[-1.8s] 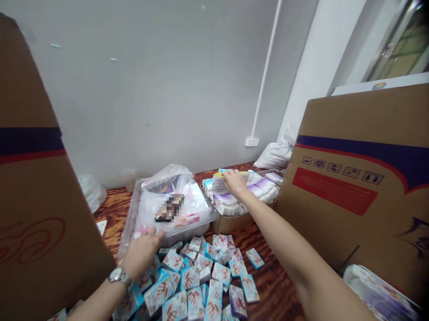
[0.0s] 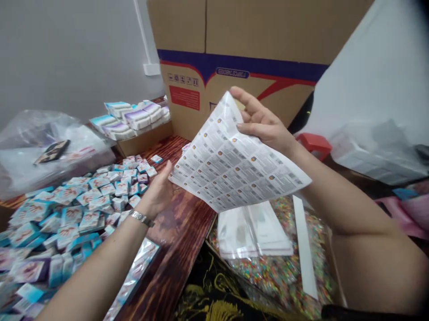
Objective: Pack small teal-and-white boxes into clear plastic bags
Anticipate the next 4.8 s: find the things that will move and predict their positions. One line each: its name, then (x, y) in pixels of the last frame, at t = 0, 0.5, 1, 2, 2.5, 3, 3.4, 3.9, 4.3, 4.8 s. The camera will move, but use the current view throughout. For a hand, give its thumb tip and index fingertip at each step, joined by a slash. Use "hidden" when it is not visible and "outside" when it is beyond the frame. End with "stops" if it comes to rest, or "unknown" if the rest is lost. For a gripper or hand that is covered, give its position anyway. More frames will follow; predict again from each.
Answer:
white printed label sheet: (235, 162) (279, 244) (279, 238) (271, 228) (270, 228) (270, 232) stops
left hand: (172, 162)/(184, 166) (251, 217)/(243, 203) (253, 255)/(247, 253) (238, 252)/(234, 248) (237, 260)/(234, 246) (237, 271)/(234, 247) (240, 267)/(235, 247) (238, 271)/(236, 247) (238, 270)/(236, 247) (235, 268)/(241, 253)
right hand: (236, 122)/(232, 92) (308, 232)/(302, 216) (306, 241)/(309, 228) (235, 262)/(235, 248) (238, 261)/(236, 253) (238, 273)/(236, 269) (240, 272)/(239, 272) (244, 273)/(243, 275) (247, 273)/(244, 278) (248, 269)/(245, 271)

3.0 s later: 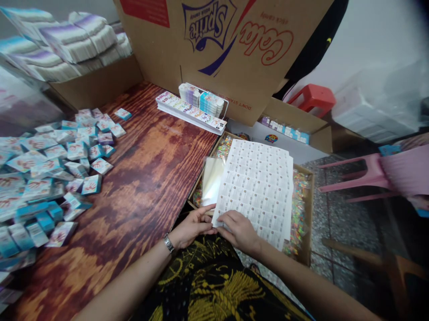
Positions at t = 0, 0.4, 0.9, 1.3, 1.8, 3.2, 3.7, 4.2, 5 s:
white printed label sheet: (255, 191) (256, 191) (256, 191) (257, 191) (257, 192) (148, 219) stops
small white sticker label: hidden hidden (225, 220) (224, 220) (225, 216) (64, 259) (78, 273) (81, 271) hidden
clear bag filled with small boxes: (94, 230) (94, 230) (94, 230) (94, 230) (94, 230) (93, 270) (99, 266) (99, 266) (98, 263)
right hand: (219, 228)/(218, 224) (221, 227)/(220, 227) (225, 227)/(224, 229) (227, 227)/(224, 231) (229, 224)/(226, 226) (83, 248)/(78, 252) (96, 261)/(92, 267) (100, 257)/(96, 263) (121, 266)/(84, 267)

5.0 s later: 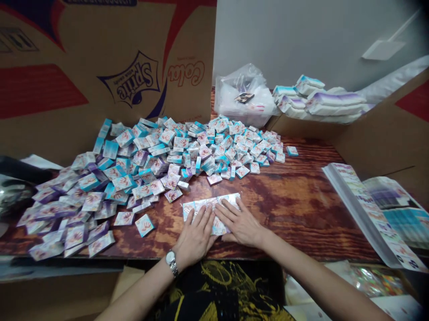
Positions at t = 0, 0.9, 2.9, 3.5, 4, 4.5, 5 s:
clear bag filled with small boxes: (211, 212) (126, 271) (95, 286) hidden hidden hidden hidden
clear plastic bag: (325, 286) (325, 286) (325, 286) (325, 286) (325, 286) (317, 289) (341, 292)
left hand: (216, 235)/(217, 215) (101, 312)/(114, 273) (105, 303)/(101, 300) unknown
right hand: (224, 236)/(218, 212) (181, 252)/(170, 228) (174, 260)/(166, 240) (181, 255)/(172, 238) (211, 244)/(213, 239) (342, 281)/(362, 273) (377, 276)/(369, 273)

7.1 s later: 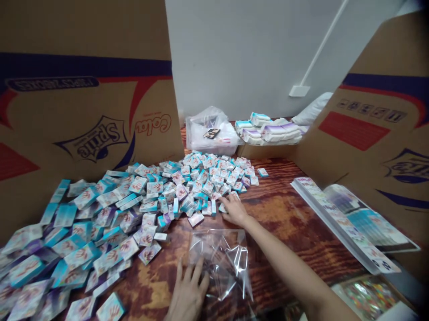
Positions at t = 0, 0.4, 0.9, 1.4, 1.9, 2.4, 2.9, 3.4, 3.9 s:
clear plastic bag: (220, 263) (221, 264) (219, 265) (217, 265) (223, 264) (225, 261) (224, 248) (217, 245) (217, 245)
small teal-and-white box: hidden (213, 210) (234, 204) (247, 274) (231, 268) (236, 263) (233, 242) (232, 231) (227, 230)
left hand: (207, 286)/(208, 276) (208, 278)/(207, 275) (205, 274)/(216, 261) (211, 266)/(217, 255) (219, 264)/(225, 252) (221, 267)/(226, 253) (221, 268)/(230, 251) (226, 297)/(234, 279) (233, 284)/(232, 263)
right hand: (224, 212)/(219, 198) (212, 218)/(207, 204) (236, 212)/(228, 198) (247, 293)/(228, 264) (236, 284)/(225, 273) (242, 292)/(233, 280) (236, 263)/(229, 253) (235, 245)/(228, 236) (234, 247)/(227, 239)

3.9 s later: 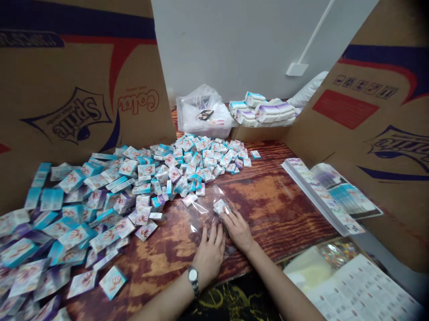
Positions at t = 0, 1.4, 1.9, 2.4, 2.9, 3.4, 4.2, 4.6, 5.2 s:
clear plastic bag: (211, 219) (219, 227) (220, 227) (218, 229) (219, 229) (220, 227) (220, 228) (217, 227) (223, 226)
small bunch of teal-and-white boxes: hidden hidden hidden (209, 186) (219, 188) (224, 188) (216, 183) (233, 262) (216, 221)
small purple-and-white box: (190, 199) (190, 199) (190, 199) (200, 197) stops
left hand: (227, 251)/(226, 234) (226, 257)/(227, 243) (227, 258)/(227, 243) (227, 261)/(228, 244) (229, 262)/(229, 246) (229, 263)/(230, 246) (225, 261)/(229, 248) (202, 243)/(209, 228) (208, 239)/(217, 226)
right hand: (227, 221)/(221, 214) (209, 185)/(205, 175) (207, 179)/(202, 167) (208, 193)/(204, 182) (219, 188)/(215, 175) (227, 192)/(226, 175) (219, 190)/(214, 174) (239, 275)/(221, 248) (214, 236)/(211, 217)

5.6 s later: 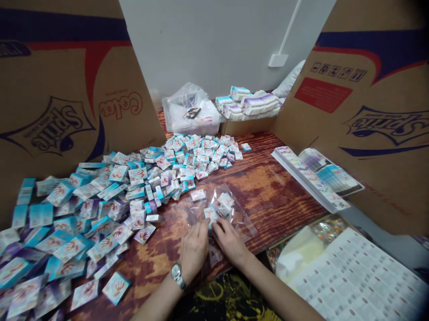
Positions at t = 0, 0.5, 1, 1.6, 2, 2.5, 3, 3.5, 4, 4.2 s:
small bunch of teal-and-white boxes: (211, 217) (210, 219) (209, 212) (210, 212) (212, 212) (212, 211) (210, 209) (212, 208) (211, 209) (215, 205)
left hand: (204, 230)/(210, 219) (202, 225)/(207, 215) (205, 226)/(210, 221) (205, 227)/(211, 222) (205, 225)/(213, 220) (208, 224)/(216, 219) (210, 222)/(221, 218) (211, 224)/(222, 216) stops
right hand: (218, 231)/(210, 222) (217, 230)/(213, 225) (213, 225)/(211, 212) (211, 224)/(212, 212) (232, 216)/(220, 206) (233, 215)/(226, 211) (225, 207)/(223, 200) (228, 205)/(229, 197) (217, 225)/(211, 219) (219, 217)/(214, 212)

